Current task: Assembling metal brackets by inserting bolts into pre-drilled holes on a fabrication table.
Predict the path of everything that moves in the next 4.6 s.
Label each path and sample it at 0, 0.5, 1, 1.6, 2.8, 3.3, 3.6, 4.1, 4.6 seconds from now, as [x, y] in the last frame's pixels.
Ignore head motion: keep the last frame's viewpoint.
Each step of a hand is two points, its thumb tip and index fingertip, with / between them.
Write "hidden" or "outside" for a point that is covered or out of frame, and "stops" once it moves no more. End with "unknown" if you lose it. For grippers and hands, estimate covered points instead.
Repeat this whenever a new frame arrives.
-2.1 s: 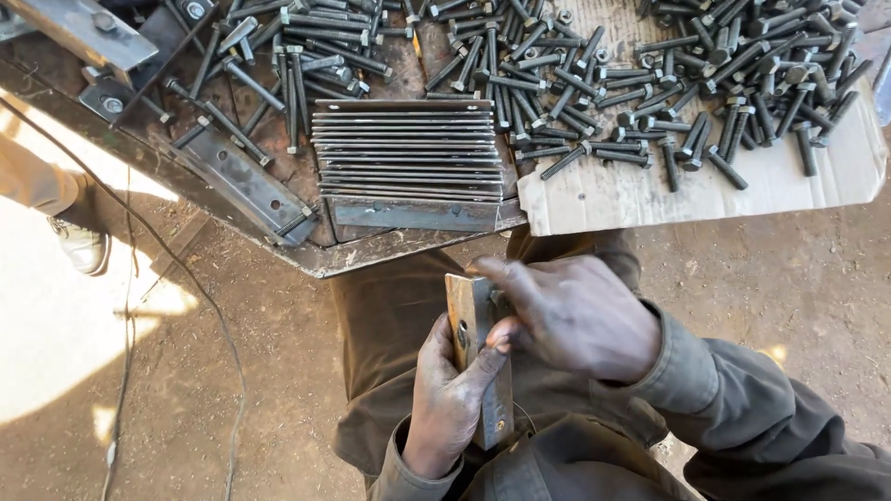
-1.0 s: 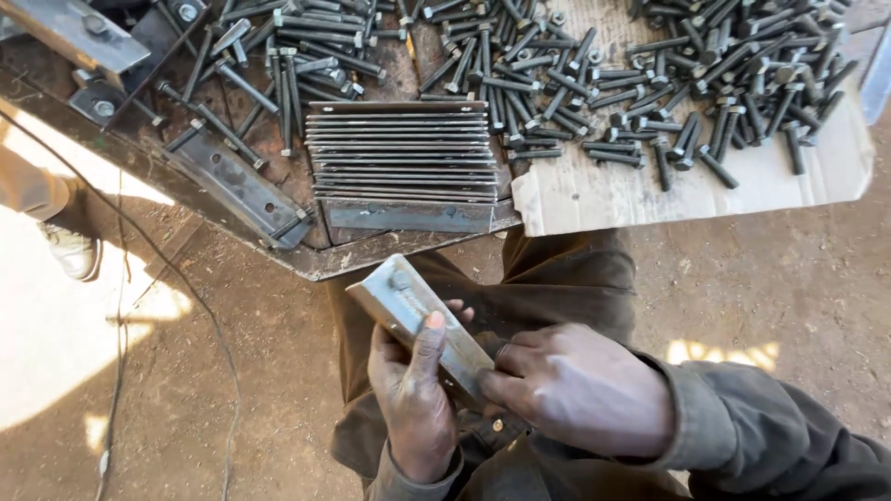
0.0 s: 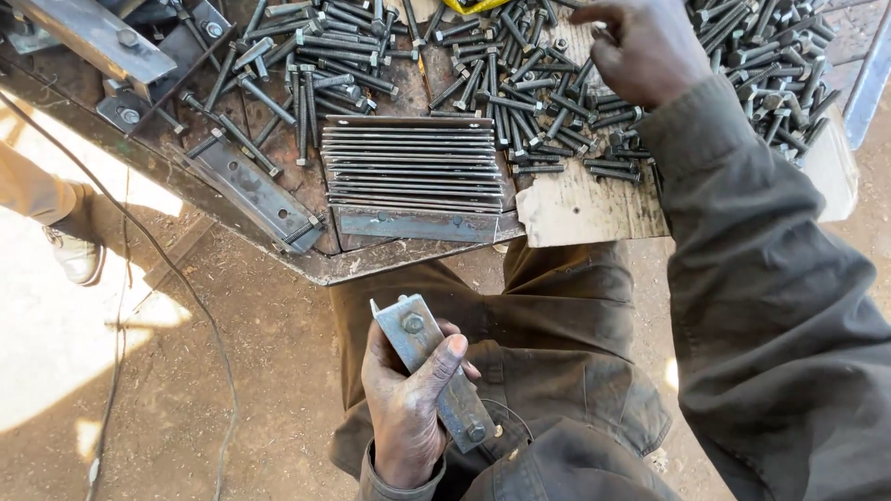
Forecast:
steel angle bracket: [434, 373] [418, 375] [427, 388] [445, 406] [458, 419] [456, 413] [453, 416] [449, 410] [386, 412]
hex bolt: [412, 321] [406, 322] [430, 346] [452, 377] [476, 395] [471, 390] [467, 395] [462, 391] [415, 352]
hex bolt: [476, 433] [442, 443] hidden hidden hidden hidden hidden hidden [426, 425]
hex nut: hidden hidden [475, 318] [477, 339] [494, 362] [488, 360] [483, 366] [480, 361] [431, 332]
left hand: [458, 338]/[422, 307] [447, 344]/[398, 306] [433, 372]/[449, 326] [438, 412]/[463, 362] [450, 442]/[479, 390] [447, 435]/[475, 385] [443, 438]/[473, 390] [437, 430]/[469, 383] [356, 363]/[364, 339]
right hand: [594, 41]/[574, 20] [592, 7]/[588, 14] [480, 323]/[460, 313] [481, 341]/[461, 333] [514, 317]/[522, 369] [514, 335]/[475, 352] [519, 310]/[509, 368] [508, 350]/[468, 355] [490, 340]/[468, 326]

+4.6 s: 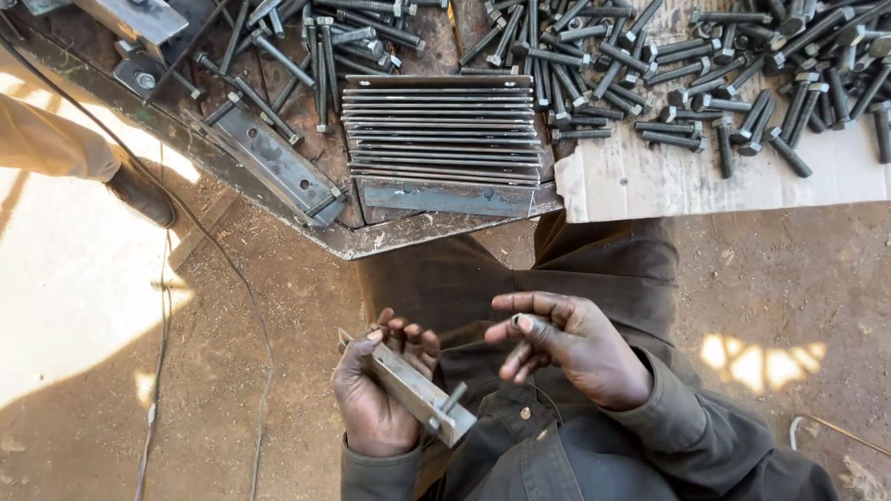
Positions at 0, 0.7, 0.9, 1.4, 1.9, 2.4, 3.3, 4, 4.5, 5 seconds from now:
steel angle bracket: [409, 388] [432, 355] [430, 353] [435, 352] [424, 352] [422, 354] [420, 352] [383, 352] [397, 354] [406, 357]
hex bolt: [438, 333] [397, 292] [391, 290] [393, 287] [373, 288] [371, 289] [372, 287] [355, 309] hidden hidden
hex bolt: [448, 405] [465, 397] [466, 395] [476, 406] [470, 397] [469, 402] [468, 403] hidden hidden hidden
hex nut: [455, 313] [409, 281] [406, 277] [409, 272] [389, 271] [387, 272] [388, 268] [380, 296] [391, 291] [386, 292]
hex nut: [518, 321] [488, 370] [488, 377] [489, 378] [490, 378] [487, 384] [480, 388] [460, 394] [448, 398] [458, 385]
left hand: [379, 339]/[388, 315] [414, 341]/[449, 325] [415, 340]/[443, 322] [429, 341]/[451, 321] [413, 344]/[438, 315] [414, 345]/[435, 318] [413, 341]/[435, 316] [417, 339]/[406, 332] [421, 340]/[413, 321] [406, 338]/[413, 327]
right hand: [517, 322]/[494, 305] [488, 387]/[505, 380] [488, 396]/[498, 388] [484, 380]/[528, 391] [499, 399]/[494, 331] [489, 389]/[491, 314] [484, 373]/[478, 357] unknown

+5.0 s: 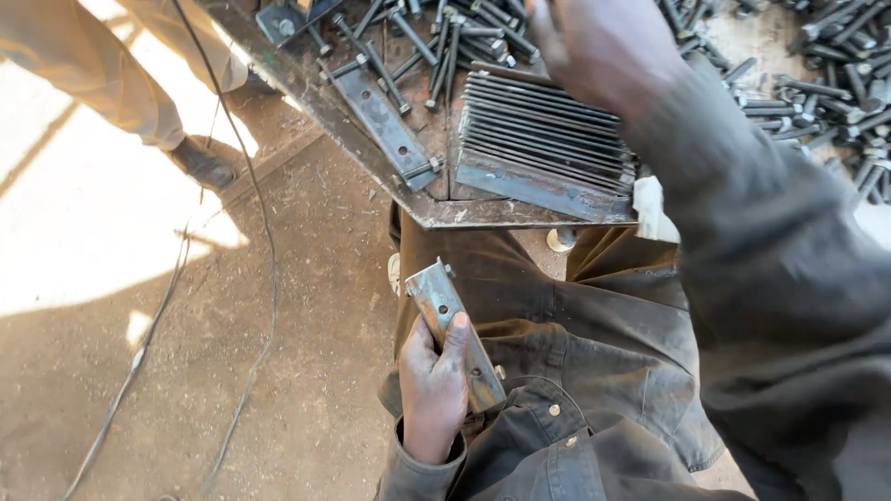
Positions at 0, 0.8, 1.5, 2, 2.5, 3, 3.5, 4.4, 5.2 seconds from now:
steel angle bracket: [454, 335] [515, 358] [485, 326] [476, 329] [475, 352] [481, 350] [474, 358] [504, 364] [517, 371]
hex nut: [448, 270] hidden hidden hidden [465, 281] [474, 279] hidden hidden hidden
hex nut: [500, 372] hidden hidden hidden [521, 389] [525, 389] hidden hidden hidden
hex bolt: hidden [478, 288] [468, 292] [456, 295] [460, 294] [465, 293] [469, 292] [490, 296] [510, 305]
hex bolt: hidden [486, 264] [550, 346] [503, 359] [494, 386] [500, 384] [473, 403] [528, 442] [548, 449]
hex nut: hidden hidden hidden hidden hidden hidden outside [551, 301] [562, 303]
left hand: [461, 316]/[464, 309] [511, 316]/[496, 286] [479, 306]/[466, 285] [468, 305]/[458, 284] [461, 307]/[465, 298] [470, 305]/[475, 298] [459, 299]/[471, 295] [447, 292]/[516, 304] [470, 311]/[530, 309]
right hand: [527, 18]/[556, 30] [491, 302]/[501, 282] [519, 360]/[522, 344] [545, 309]/[559, 315] outside outside outside [550, 307]/[553, 302] [558, 292]/[574, 320]

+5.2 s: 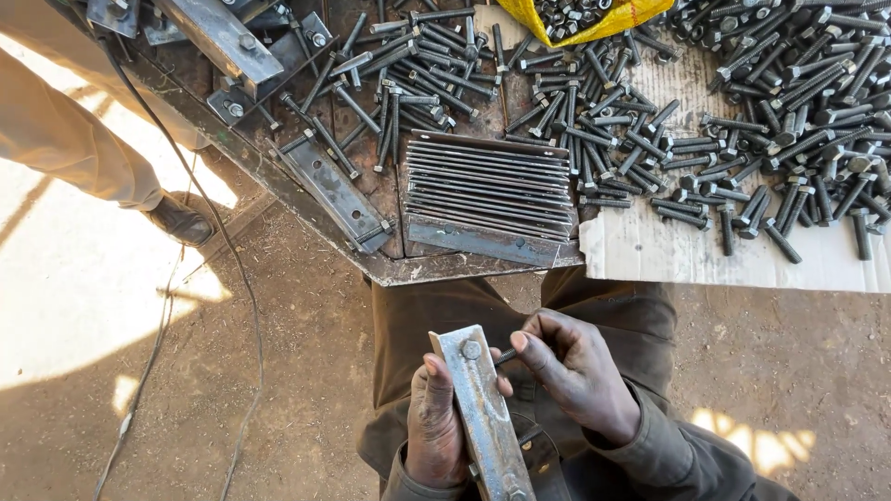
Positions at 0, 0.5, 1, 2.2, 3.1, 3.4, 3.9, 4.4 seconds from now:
hex bolt: [471, 349] [463, 344] [467, 346] [455, 339] [458, 344] [472, 348] [474, 355] [465, 345]
hex bolt: [517, 495] [511, 497] [512, 498] outside outside [515, 497] stops
left hand: [429, 360]/[493, 349] [415, 349]/[492, 349] [422, 354]/[488, 346] [411, 344]/[475, 340] [415, 348]/[479, 345] [427, 353]/[492, 348] [427, 361]/[499, 363] [418, 352]/[479, 341]
right hand: [514, 334]/[533, 360] [520, 351]/[510, 340] [527, 357]/[523, 336] [546, 342]/[513, 346] [513, 362]/[514, 358] [524, 362]/[517, 343] [520, 354]/[535, 372] [544, 349]/[523, 362]

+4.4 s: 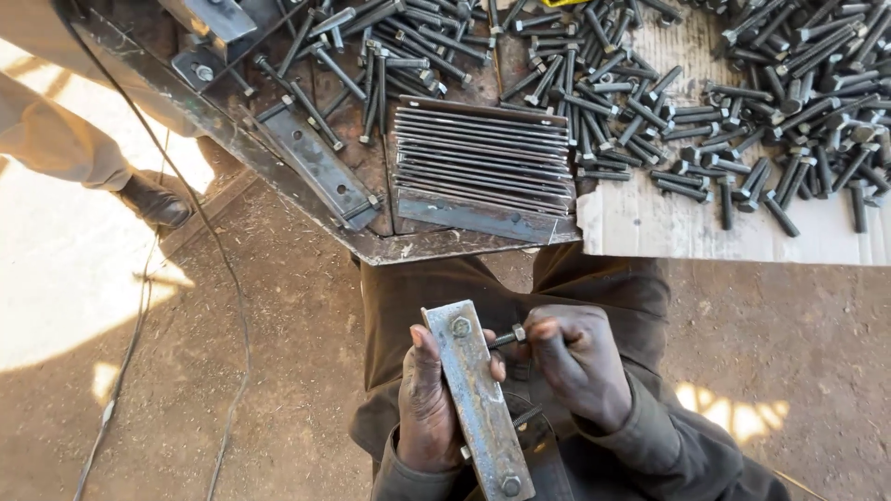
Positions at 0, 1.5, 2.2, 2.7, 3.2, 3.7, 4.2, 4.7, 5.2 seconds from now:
steel angle bracket: [479, 401] [477, 402] [426, 375] [431, 379] [434, 379] [438, 380] [437, 378] [440, 376] [428, 373]
hex bolt: [461, 327] [458, 325] [381, 320] [382, 316] [388, 312] [389, 313] [384, 312] [387, 309] [377, 305]
hex bolt: [511, 484] [509, 487] [462, 408] [471, 429] [474, 436] [480, 436] [483, 436] [482, 433] [466, 431]
hex nut: [519, 333] [509, 336] [423, 316] [429, 308] [437, 308] [439, 307] [432, 301] [435, 298] [426, 294]
hex nut: hidden hidden [531, 329] [514, 366] [518, 369] [521, 372] [523, 371] [524, 370] [510, 376]
left hand: [412, 335]/[475, 323] [410, 328]/[481, 326] [407, 334]/[417, 336] [413, 328]/[414, 339] [418, 329]/[418, 335] [421, 326]/[422, 335] [419, 329]/[421, 330] [419, 324]/[423, 330] [404, 320]/[420, 312]
right hand: [544, 331]/[521, 344] [534, 321]/[534, 261] [526, 339]/[506, 309] [507, 383]/[502, 353] [507, 392]/[499, 372] [514, 380]/[518, 379] [508, 370]/[505, 359] [544, 378]/[507, 328] [530, 385]/[501, 362]

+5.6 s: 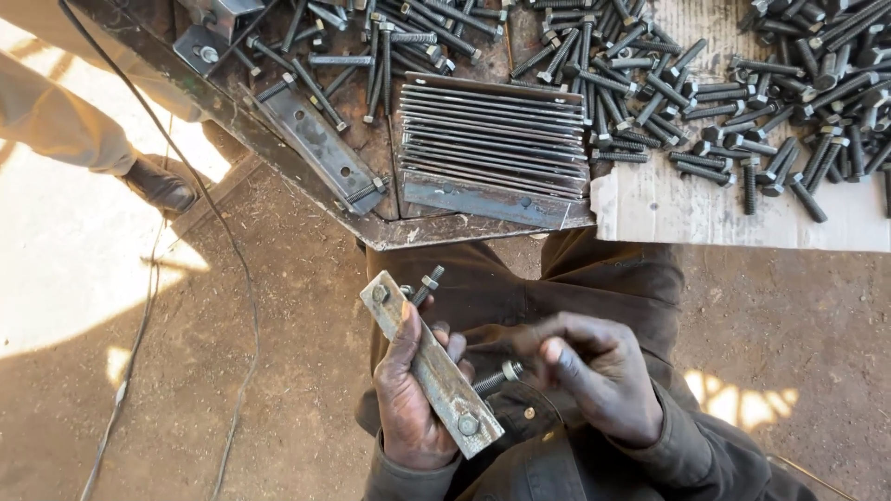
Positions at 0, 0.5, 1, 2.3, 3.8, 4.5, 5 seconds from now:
steel angle bracket: [484, 199] [484, 199] [484, 199] [450, 309] [455, 317] [467, 322] [476, 335]
pair of hex bolts: hidden hidden hidden hidden [510, 261] [511, 279] [469, 283]
left hand: [408, 312]/[428, 299] [401, 304]/[415, 301] outside [429, 296]/[441, 283] [437, 292]/[452, 322] [422, 289]/[444, 287] [430, 290]/[459, 288]
right hand: [540, 357]/[520, 374] [535, 382]/[509, 373] [548, 349]/[546, 375] [527, 38]/outside [526, 273]/[516, 247] [532, 293]/[520, 264] [499, 302]/[471, 262]

